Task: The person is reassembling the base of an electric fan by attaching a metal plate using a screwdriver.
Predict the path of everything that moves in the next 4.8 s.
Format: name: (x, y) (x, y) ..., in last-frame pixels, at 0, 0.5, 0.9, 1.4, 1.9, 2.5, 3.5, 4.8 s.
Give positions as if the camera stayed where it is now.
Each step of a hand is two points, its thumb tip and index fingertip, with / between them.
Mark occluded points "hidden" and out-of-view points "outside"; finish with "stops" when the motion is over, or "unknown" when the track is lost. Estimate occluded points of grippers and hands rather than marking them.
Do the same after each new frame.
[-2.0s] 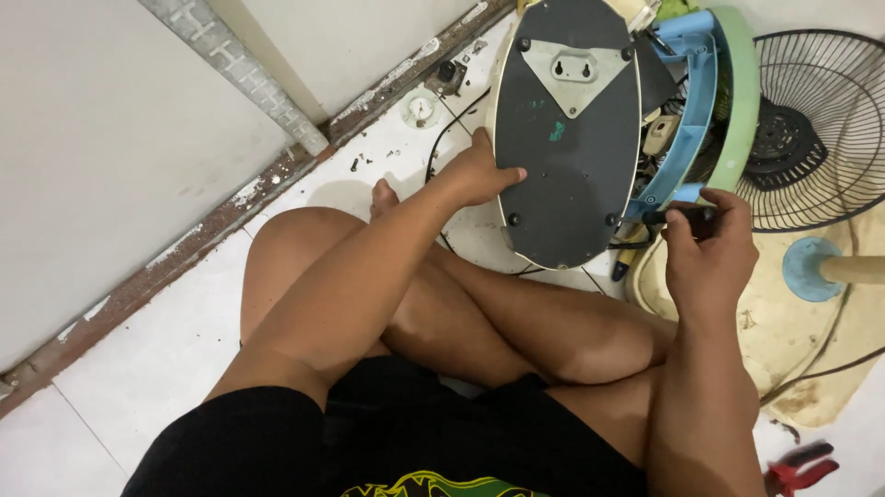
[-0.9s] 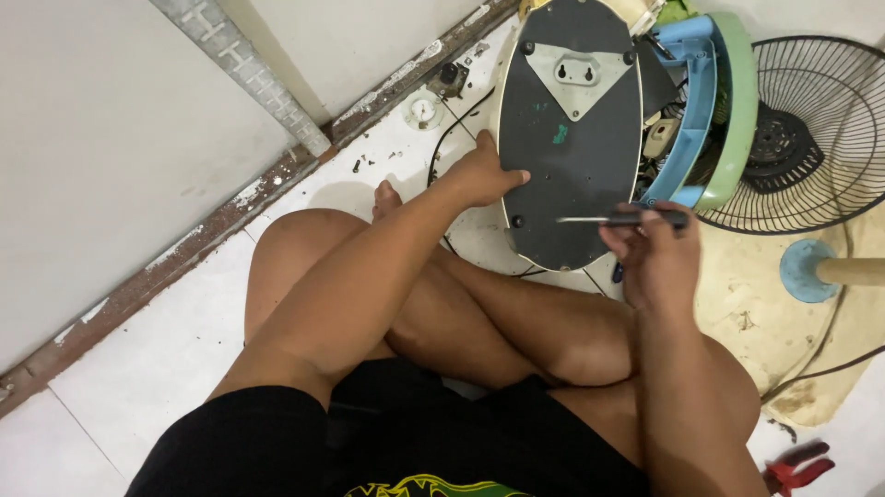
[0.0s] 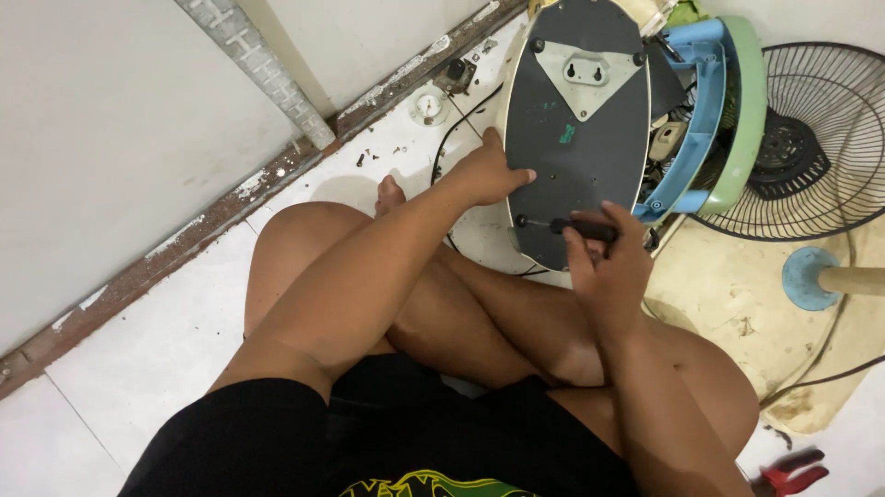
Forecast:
black-handled screwdriver: (571, 226) (556, 222) (555, 221) (624, 207) (666, 197) (649, 103) stops
left hand: (523, 173)/(488, 138) (524, 170)/(487, 137) (525, 170)/(488, 137) (533, 172)/(488, 102) (549, 192)/(545, 130) (543, 196)/(542, 121) (530, 166)/(491, 99) (528, 166)/(493, 99)
right hand: (563, 231)/(607, 205) (554, 231)/(565, 202) (549, 227)/(567, 195) (651, 205)/(646, 192) (697, 197)/(694, 184) (653, 104)/(669, 84) (641, 110)/(702, 66) (656, 104)/(687, 78)

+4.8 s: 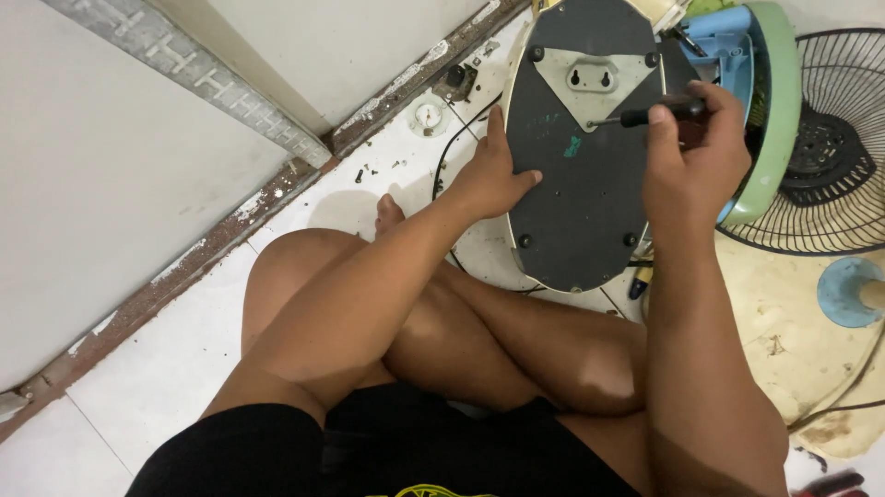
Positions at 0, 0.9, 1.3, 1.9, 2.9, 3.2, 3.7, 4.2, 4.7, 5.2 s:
black-handled screwdriver: (650, 115) (725, 129) (722, 154) (714, 169) (630, 165) (689, 124) outside outside outside outside
oval fan base with dark bottom plate: (584, 144) (583, 142) (580, 144) (568, 144) (536, 147) (535, 148) (552, 116) (554, 112) (556, 143) (555, 149)
cream fan motor housing: (661, 11) (661, 11) (661, 11) (661, 11) (661, 11) (661, 11) outside outside outside outside
left hand: (530, 177)/(491, 109) (556, 190)/(492, 100) (543, 166)/(482, 119) (514, 158)/(491, 126) (511, 153)/(464, 132) (536, 122)/(492, 77) (585, 124)/(570, 66) (599, 136)/(591, 86) (615, 192)/(571, 104) (625, 196)/(566, 119)
right hand: (660, 114)/(694, 86) (749, 130)/(771, 111) (773, 139)/(758, 133) (713, 164)/(725, 140) (598, 175)/(637, 151) (657, 126)/(686, 126) outside outside outside outside

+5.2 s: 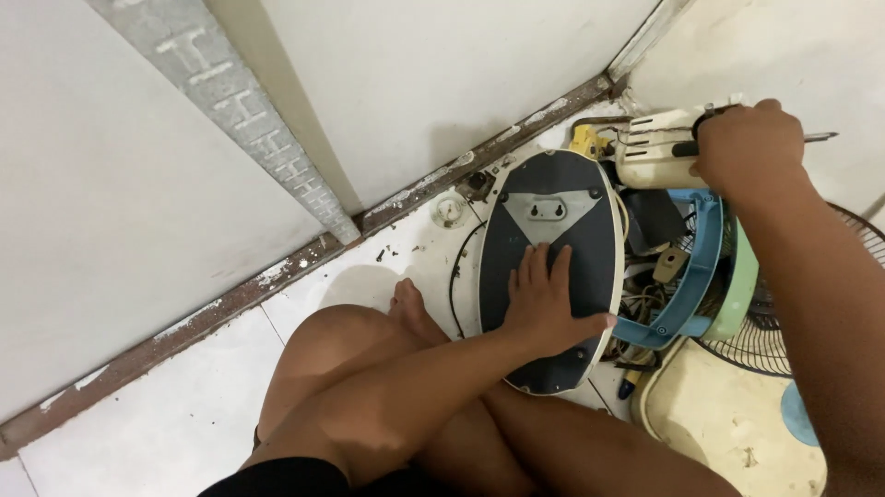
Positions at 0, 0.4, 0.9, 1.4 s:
oval fan base with dark bottom plate: (552, 272) (551, 269) (548, 268) (518, 268)
cream fan motor housing: (680, 148) (684, 140) (686, 145) (699, 159)
left hand: (609, 320)/(561, 249) (562, 246)/(515, 202) (616, 236)/(561, 179) (558, 211)/(534, 166)
right hand: (703, 169)/(727, 149) (710, 164)/(740, 146) (703, 169)/(730, 151) (733, 176)/(758, 151)

